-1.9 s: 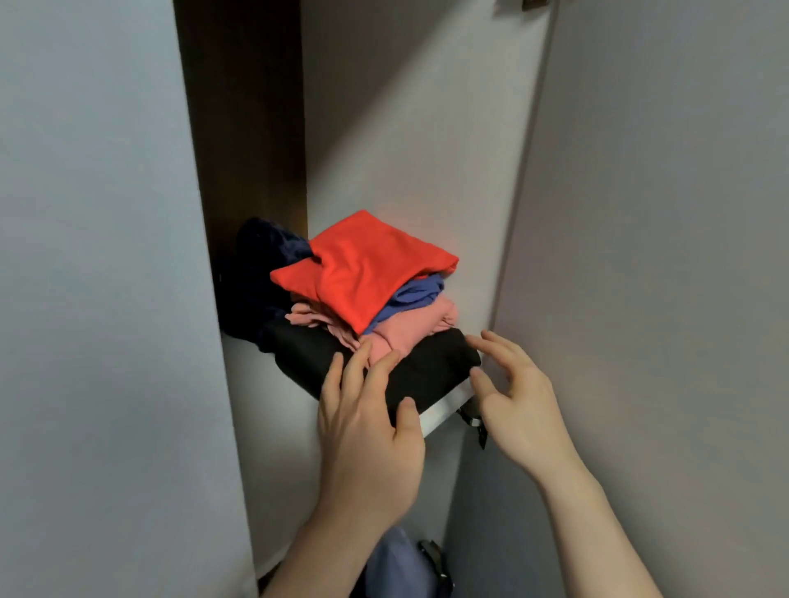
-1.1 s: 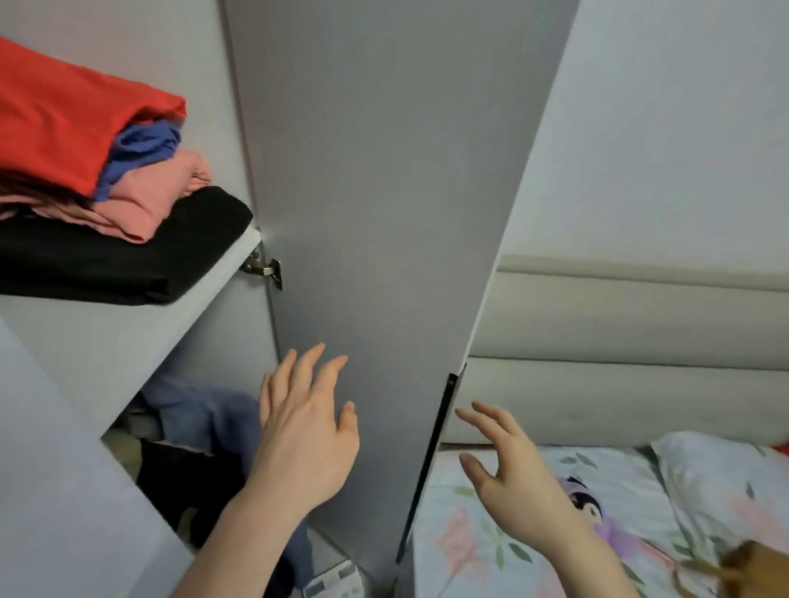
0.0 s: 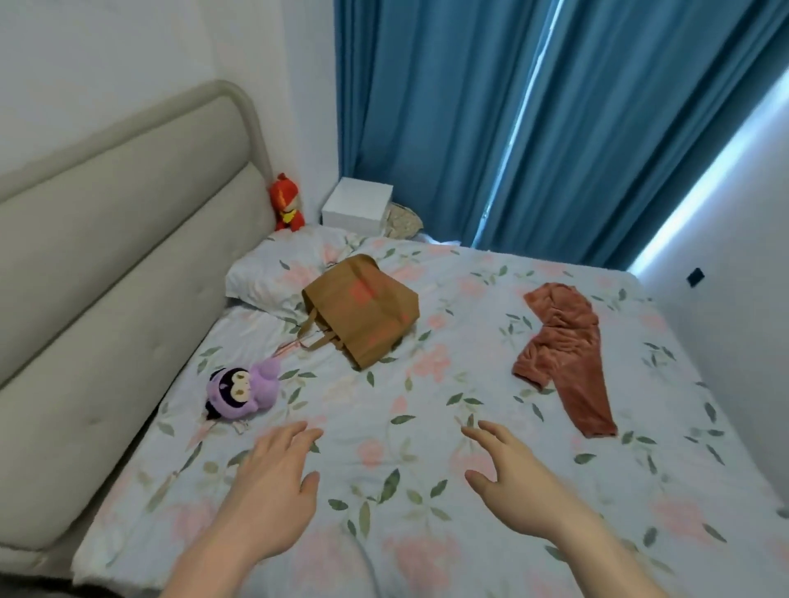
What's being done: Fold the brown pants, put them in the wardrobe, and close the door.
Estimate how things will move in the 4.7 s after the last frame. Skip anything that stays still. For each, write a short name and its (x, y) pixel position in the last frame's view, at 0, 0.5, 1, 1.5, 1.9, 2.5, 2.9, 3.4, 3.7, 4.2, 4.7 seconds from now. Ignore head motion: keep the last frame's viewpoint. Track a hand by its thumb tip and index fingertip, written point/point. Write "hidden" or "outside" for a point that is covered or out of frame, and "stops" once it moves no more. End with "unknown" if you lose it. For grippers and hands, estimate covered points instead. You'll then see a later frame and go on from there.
left hand: (317, 459)/(319, 416) (580, 465)/(578, 427) (745, 478)/(734, 443) (775, 519)/(762, 488) outside outside outside outside outside (735, 430)/(701, 421) (641, 434)/(614, 432)
right hand: (466, 466)/(461, 421) (728, 541)/(715, 491) outside outside outside outside outside outside outside outside/(763, 374) (724, 384)/(701, 372)

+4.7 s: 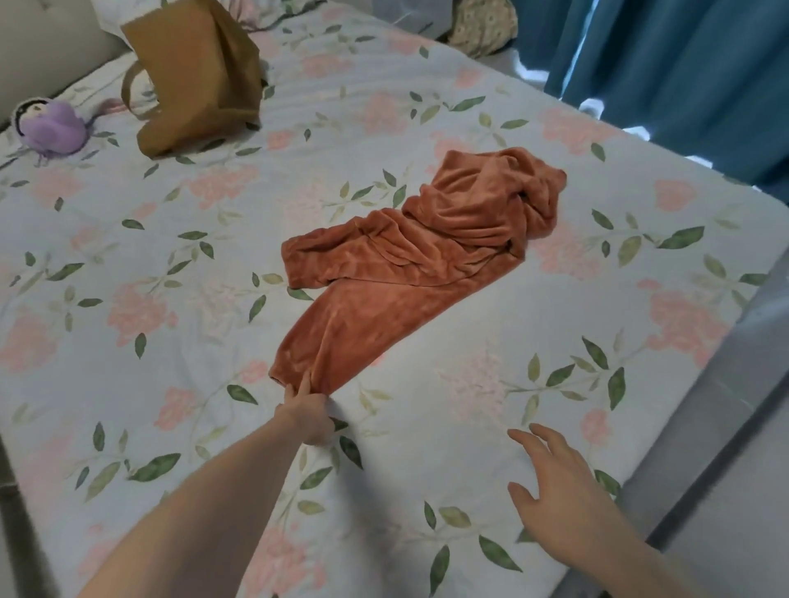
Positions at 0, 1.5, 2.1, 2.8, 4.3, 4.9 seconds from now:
brown fleece pants: (425, 253) outside outside outside outside outside

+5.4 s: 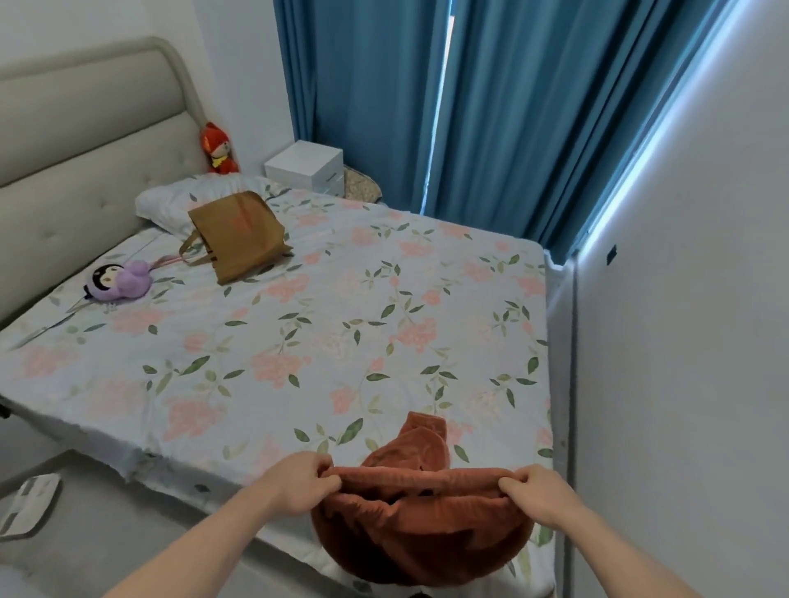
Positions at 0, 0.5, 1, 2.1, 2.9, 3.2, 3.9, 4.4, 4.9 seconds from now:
brown fleece pants: (422, 515) (430, 417) (452, 172) (369, 351) (383, 405) (383, 404) (385, 402) (405, 389) (409, 396)
left hand: (337, 480)/(316, 485) (356, 348)/(353, 359) (384, 16)/(369, 36) (322, 387)/(313, 386) (328, 516)/(330, 494) (330, 495)/(320, 487) (343, 481)/(330, 446) (418, 456)/(423, 417) (429, 493)/(443, 484)
right hand: (501, 482)/(513, 509) (513, 371)/(505, 380) (557, 40)/(551, 49) (429, 399)/(429, 399) (408, 522)/(416, 504) (408, 498)/(415, 500) (413, 487)/(412, 481) (450, 482)/(448, 478) (460, 484)/(457, 480)

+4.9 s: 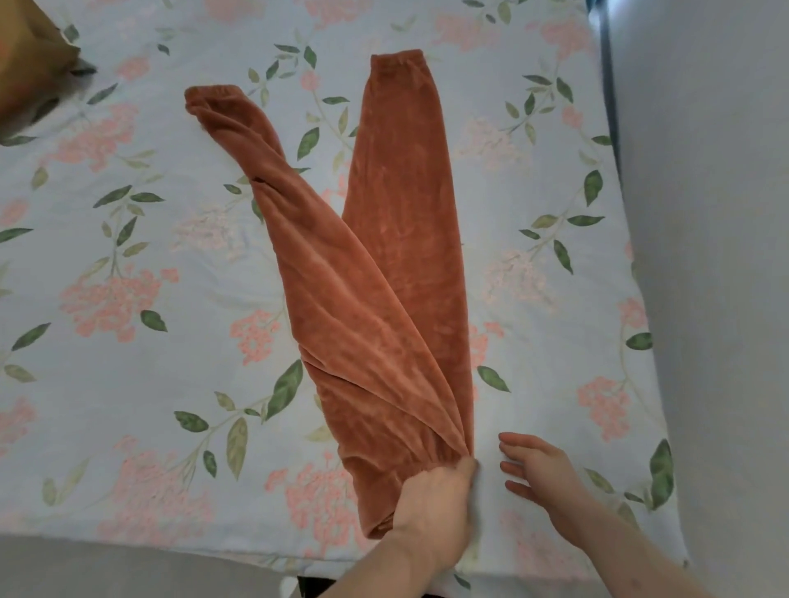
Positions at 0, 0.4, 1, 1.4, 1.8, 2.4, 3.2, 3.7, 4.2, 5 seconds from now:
brown fleece pants: (376, 308) (378, 301) (372, 306) (373, 291) (386, 273) (375, 250) (385, 218) (385, 215) (382, 204) (359, 177)
left hand: (453, 498)/(476, 465) (409, 504)/(413, 470) (385, 446)/(396, 427) (339, 384)/(337, 337) (348, 355)/(357, 322) (324, 247)/(250, 210) (327, 231)/(237, 198) (325, 214)/(255, 175) (300, 176)/(266, 157) (300, 176)/(266, 163)
right hand: (505, 449)/(498, 440) (440, 451)/(452, 462) (423, 420)/(436, 397) (386, 312)/(390, 327) (453, 308)/(449, 321) (394, 272)/(412, 238) (431, 174)/(427, 189) (421, 194)/(425, 204) (418, 193)/(423, 201) (348, 132)/(344, 130)

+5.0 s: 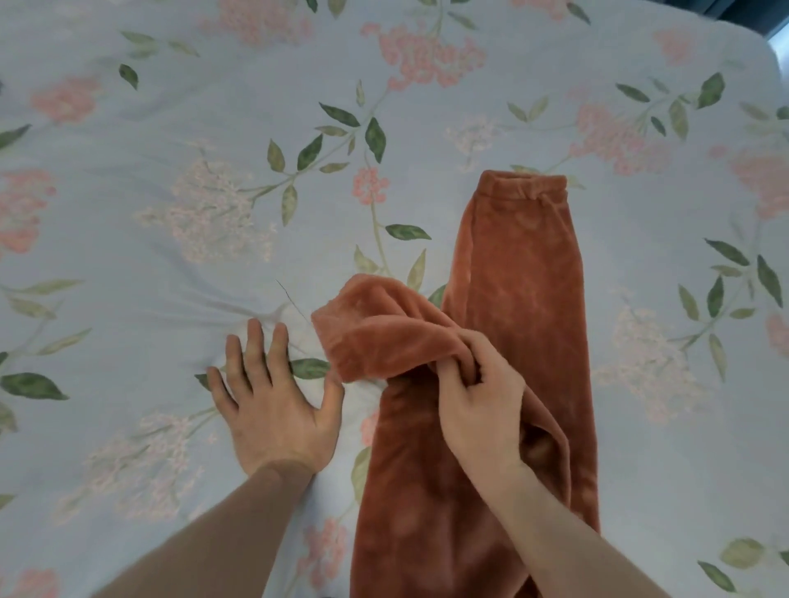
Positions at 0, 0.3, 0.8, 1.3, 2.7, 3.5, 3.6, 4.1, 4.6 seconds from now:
brown fleece pants: (456, 475) (493, 423) (490, 406) (491, 404) (490, 446) outside outside outside outside
left hand: (330, 373)/(274, 330) (330, 374)/(275, 332) (331, 373)/(276, 331) (331, 373)/(276, 332) (333, 372)/(278, 331) outside outside outside outside
right hand: (441, 348)/(433, 344) (592, 233)/(583, 273) (579, 245)/(570, 259) (531, 204)/(543, 197) (549, 587)/(557, 573) outside outside outside outside

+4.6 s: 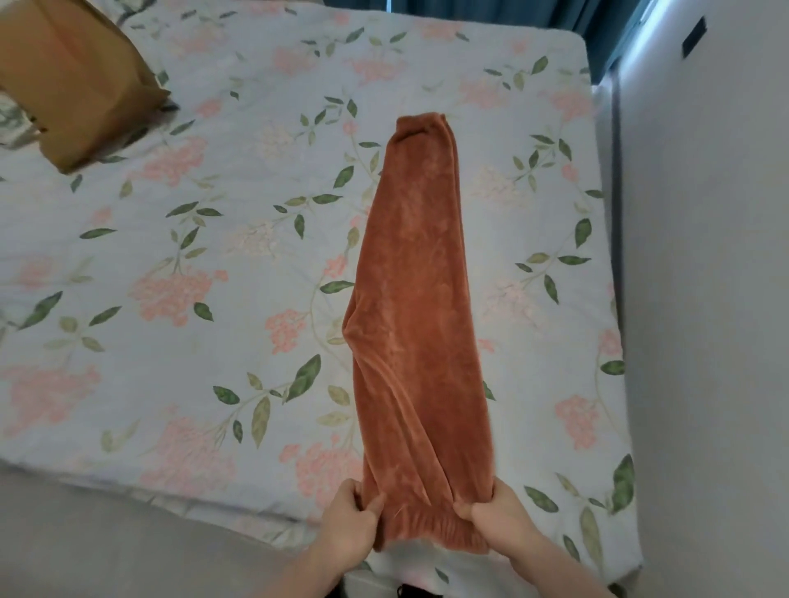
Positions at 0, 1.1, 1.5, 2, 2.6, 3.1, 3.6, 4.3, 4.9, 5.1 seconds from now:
brown fleece pants: (417, 339) (451, 409) (468, 378) (451, 318) (435, 310) (443, 307) (449, 305) (443, 305) (508, 396) (543, 446)
left hand: (383, 493)/(368, 504) outside/(449, 569) (453, 533)/(485, 513) (419, 340)/(416, 356) (424, 351)/(384, 339) (413, 309)/(390, 305) (423, 299)/(429, 322) (432, 371)/(406, 385) (515, 502)/(512, 512) (566, 581)/(549, 587)
right hand: (454, 513)/(457, 486) outside (564, 477)/(546, 470) (509, 333)/(493, 338) (459, 335)/(480, 324) (473, 301)/(486, 299) (494, 300)/(490, 310) (484, 376)/(491, 375) (591, 484)/(589, 479) (656, 560)/(652, 551)

